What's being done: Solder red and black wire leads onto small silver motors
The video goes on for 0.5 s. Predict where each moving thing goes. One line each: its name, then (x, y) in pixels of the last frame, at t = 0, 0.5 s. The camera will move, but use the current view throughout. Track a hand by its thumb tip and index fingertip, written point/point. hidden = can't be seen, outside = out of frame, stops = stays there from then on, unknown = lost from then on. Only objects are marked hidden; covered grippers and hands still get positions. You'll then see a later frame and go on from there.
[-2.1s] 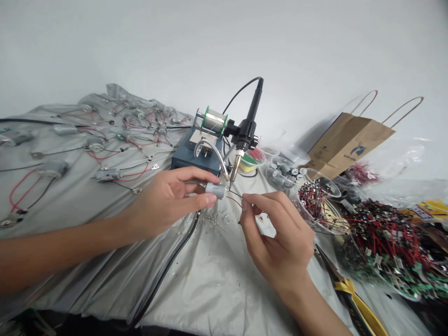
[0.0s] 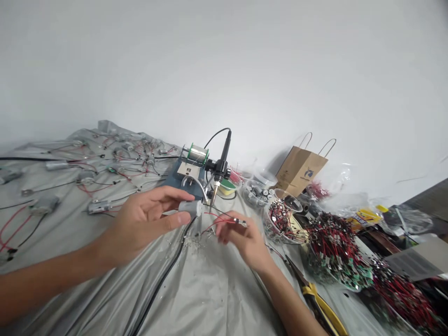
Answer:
small silver motor: (190, 208) (194, 223)
left hand: (191, 214)/(191, 201) (198, 228)/(195, 214)
right hand: (221, 228)/(216, 223) (217, 235)/(211, 238)

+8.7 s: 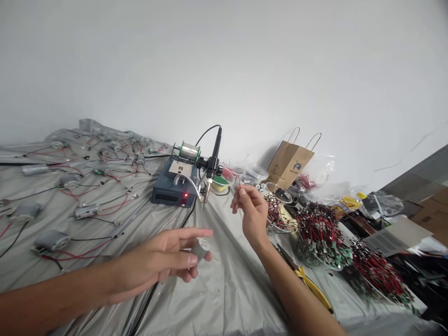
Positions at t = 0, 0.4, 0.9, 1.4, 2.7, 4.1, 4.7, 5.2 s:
small silver motor: (200, 248) (198, 235) (191, 223) (189, 217) (190, 212) (192, 209) stops
red wire lead: (237, 187) (228, 202) (217, 210) (214, 209) (212, 212) stops
left hand: (198, 258)/(210, 234) (197, 231)/(204, 229) (189, 218)/(192, 218) (194, 214)/(191, 211) (194, 212)/(192, 204) stops
right hand: (241, 187)/(237, 188) (232, 202)/(229, 206) (221, 209)/(218, 212) (217, 211)/(215, 213) (216, 214)/(214, 216) stops

